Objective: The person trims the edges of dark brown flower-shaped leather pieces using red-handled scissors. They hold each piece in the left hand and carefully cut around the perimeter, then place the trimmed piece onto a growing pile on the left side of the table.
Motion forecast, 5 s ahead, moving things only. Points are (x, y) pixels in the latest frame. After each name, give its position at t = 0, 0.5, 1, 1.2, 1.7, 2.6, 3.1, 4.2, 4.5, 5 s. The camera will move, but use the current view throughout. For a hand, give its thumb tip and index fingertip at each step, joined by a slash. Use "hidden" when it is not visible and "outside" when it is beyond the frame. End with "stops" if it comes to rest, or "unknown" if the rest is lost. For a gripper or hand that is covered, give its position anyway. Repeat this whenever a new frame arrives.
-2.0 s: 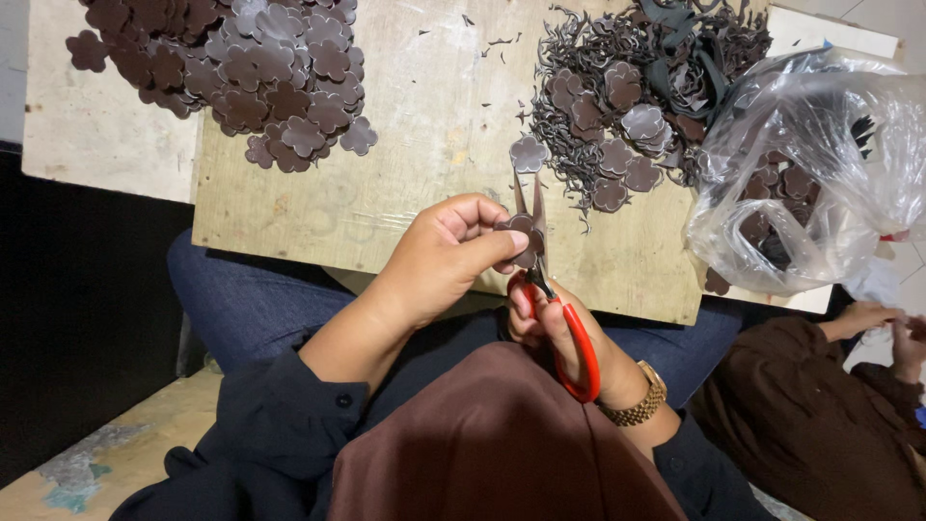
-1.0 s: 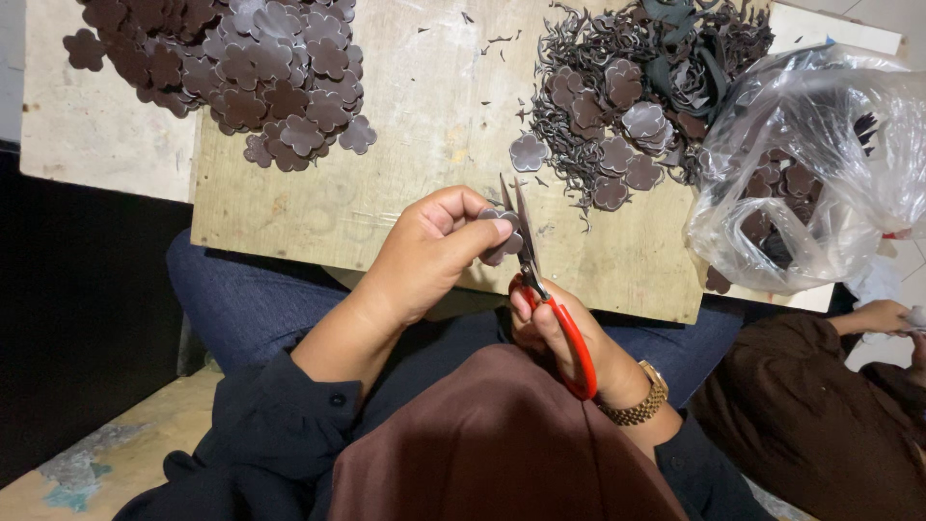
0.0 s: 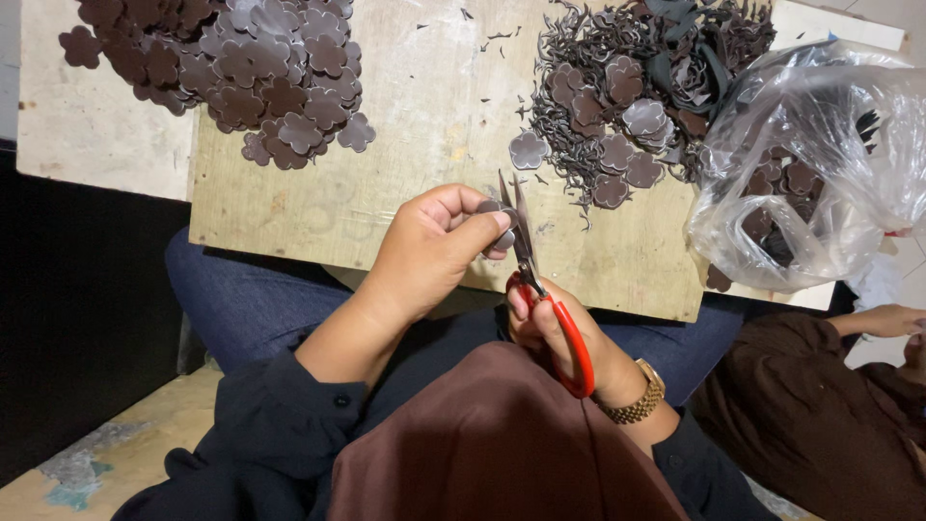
brown leather flower piece: (498, 229) (484, 218) stops
left hand: (501, 220)/(501, 222) (494, 213)/(493, 213) (504, 222)/(504, 215) (503, 221)/(500, 217) (498, 221)/(493, 205) (493, 216)/(480, 194) (499, 222)/(487, 200) stops

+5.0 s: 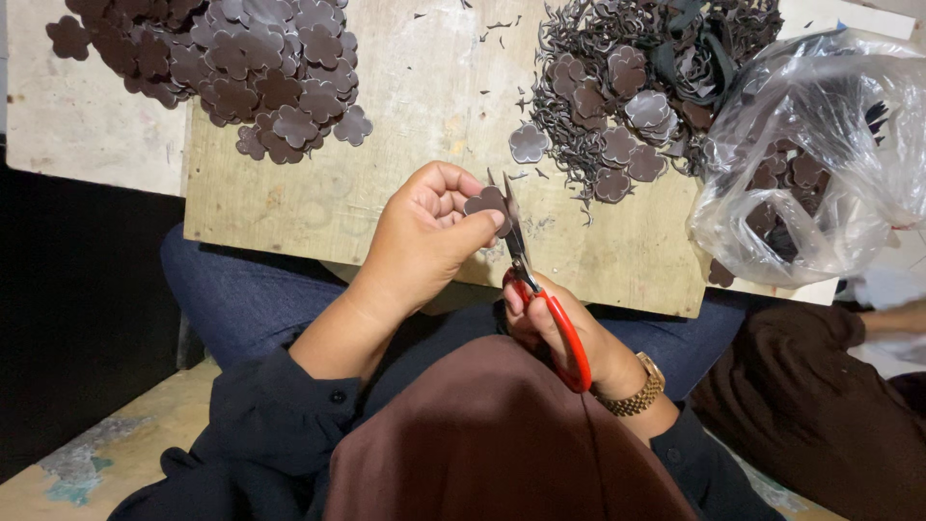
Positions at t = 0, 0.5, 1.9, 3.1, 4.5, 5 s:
red-handled scissors: (528, 281) (530, 282) (536, 280) (530, 280) (607, 191) (607, 195)
brown leather flower piece: (488, 210) (501, 227) (512, 237) (487, 222) (407, 135) hidden
left hand: (495, 217)/(480, 195) (506, 232)/(502, 225) (512, 233)/(510, 230) (491, 218)/(488, 218) (417, 134)/(412, 115) (495, 257)/(444, 145)
right hand: (538, 299)/(514, 315) (544, 313)/(499, 301) (547, 299)/(514, 310) (534, 296)/(520, 312) (560, 175)/(564, 180) (561, 179)/(567, 183)

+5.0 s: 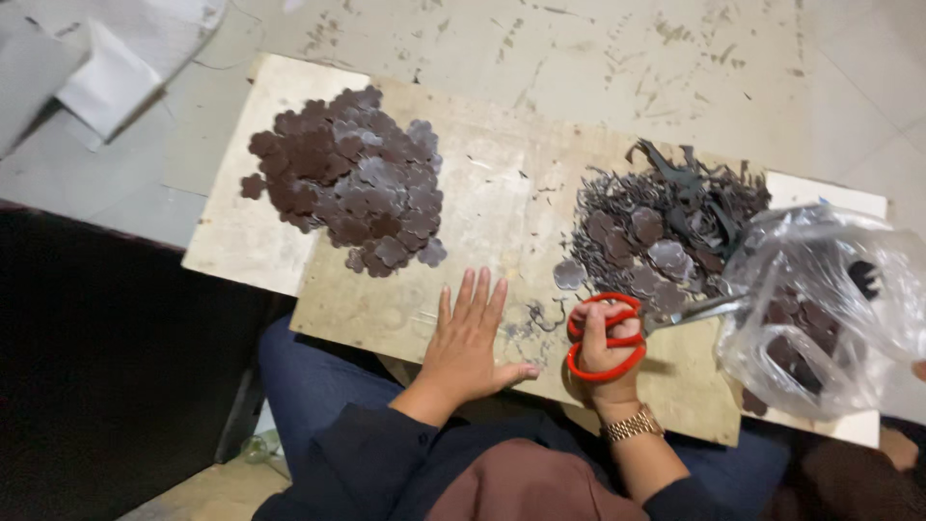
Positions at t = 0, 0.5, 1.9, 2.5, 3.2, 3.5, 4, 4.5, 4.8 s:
red-handled scissors: (637, 327) (671, 350) (678, 292) hidden hidden (680, 298) (660, 280) (663, 314) (673, 303)
brown leather flower piece: (569, 275) (569, 275) (569, 275) (578, 270) (587, 266) (582, 265) (577, 262) (571, 258) (615, 220)
left hand: (536, 374)/(498, 277) (589, 348)/(555, 251) (583, 273)/(564, 234) unknown
right hand: (595, 310)/(600, 314) (630, 321)/(631, 331) (654, 274)/(658, 282) unknown

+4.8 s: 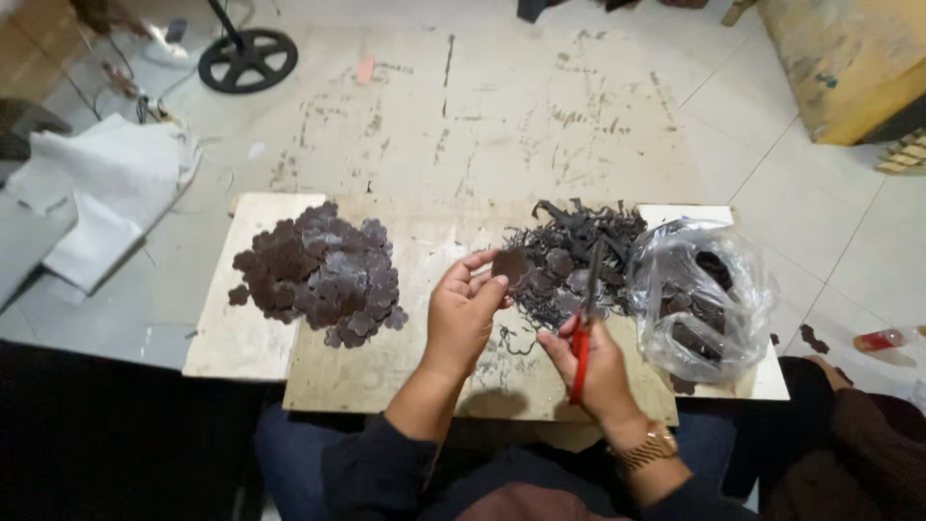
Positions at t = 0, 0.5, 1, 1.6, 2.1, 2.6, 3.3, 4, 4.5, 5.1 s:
red-handled scissors: (584, 321) (551, 360) (618, 316) (555, 387) (540, 381) stops
brown leather flower piece: (509, 266) (511, 312) (525, 324) (505, 307) (505, 309) (510, 308) (506, 311) (493, 313) stops
left hand: (500, 280)/(497, 256) (497, 318)/(498, 302) (498, 334)/(502, 305) (504, 319)/(499, 313) (504, 319)/(497, 321) (509, 320)/(503, 321) (506, 320)/(502, 322) (491, 318)/(485, 315) stops
right hand: (546, 340)/(563, 335) (535, 385)/(544, 359) (553, 343)/(577, 329) (524, 406)/(524, 364) (533, 399)/(507, 376) (527, 385)/(509, 391) (534, 384)/(518, 407) (527, 394)/(523, 419) (532, 393)/(514, 412) (537, 393)/(526, 415)

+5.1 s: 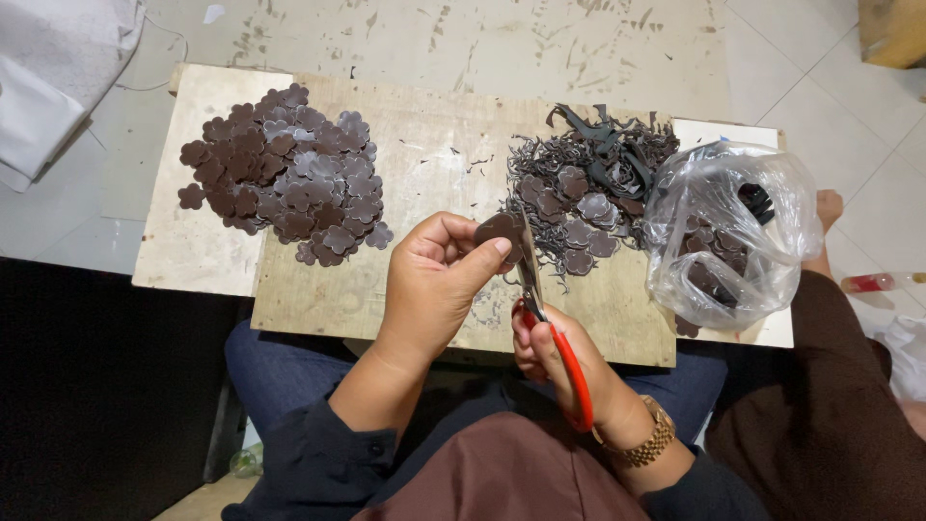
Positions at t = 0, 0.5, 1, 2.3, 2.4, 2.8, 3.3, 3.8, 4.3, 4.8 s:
brown leather flower piece: (499, 237) (495, 237) (496, 248) (519, 270) (517, 266) (526, 269) (536, 267) (527, 271) (524, 271) (503, 270)
left hand: (500, 244)/(491, 238) (495, 247)/(485, 232) (500, 259)/(483, 226) (517, 270)/(517, 271) (518, 268)/(517, 269) (525, 270)/(520, 275) (534, 270)/(528, 285) (525, 258)/(526, 263) (518, 257)/(522, 262) (506, 260)/(510, 262)
right hand: (541, 327)/(523, 346) (534, 330)/(526, 348) (531, 336)/(515, 344) (557, 342)/(504, 343) (557, 341)/(504, 339) (554, 329)/(508, 333) (550, 323)/(514, 340) (541, 324)/(510, 338) (541, 326)/(514, 344) (536, 336)/(519, 356)

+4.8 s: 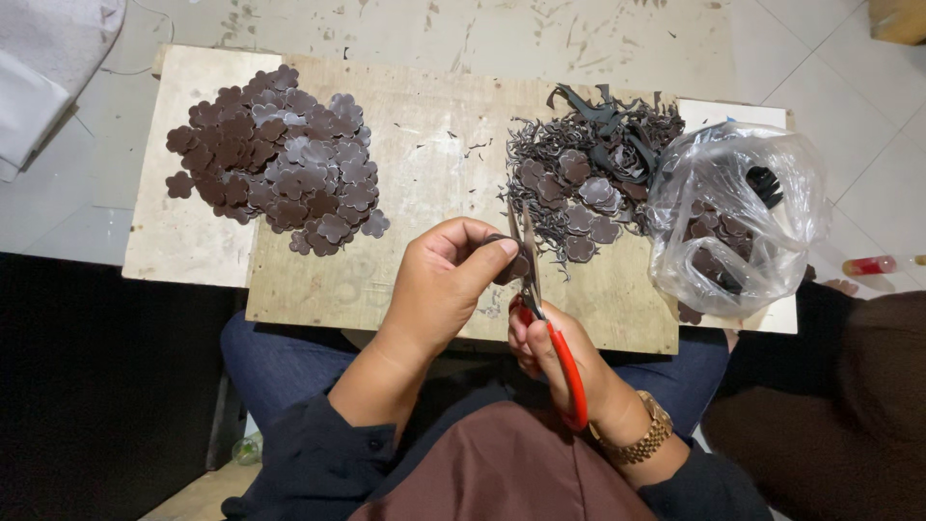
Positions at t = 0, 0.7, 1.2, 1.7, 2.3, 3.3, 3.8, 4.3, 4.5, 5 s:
brown leather flower piece: (503, 258) (482, 236) (485, 241) (489, 243) (491, 245) (489, 245) (492, 244) (494, 247) (487, 241) (487, 251)
left hand: (506, 247)/(510, 250) (497, 242)/(502, 224) (501, 246)/(495, 227) (507, 249)/(498, 231) (506, 250)/(498, 235) (507, 251)/(497, 235) (507, 249)/(499, 233) (511, 252)/(500, 236) (500, 245)/(498, 230) (496, 258)/(483, 215)
right hand: (537, 326)/(519, 345) (536, 322)/(509, 331) (526, 324)/(505, 333) (529, 321)/(514, 342) (536, 332)/(509, 342) (532, 329)/(512, 340) (536, 326)/(517, 344) (536, 322)/(520, 345) (514, 328)/(513, 331) (526, 341)/(500, 328)

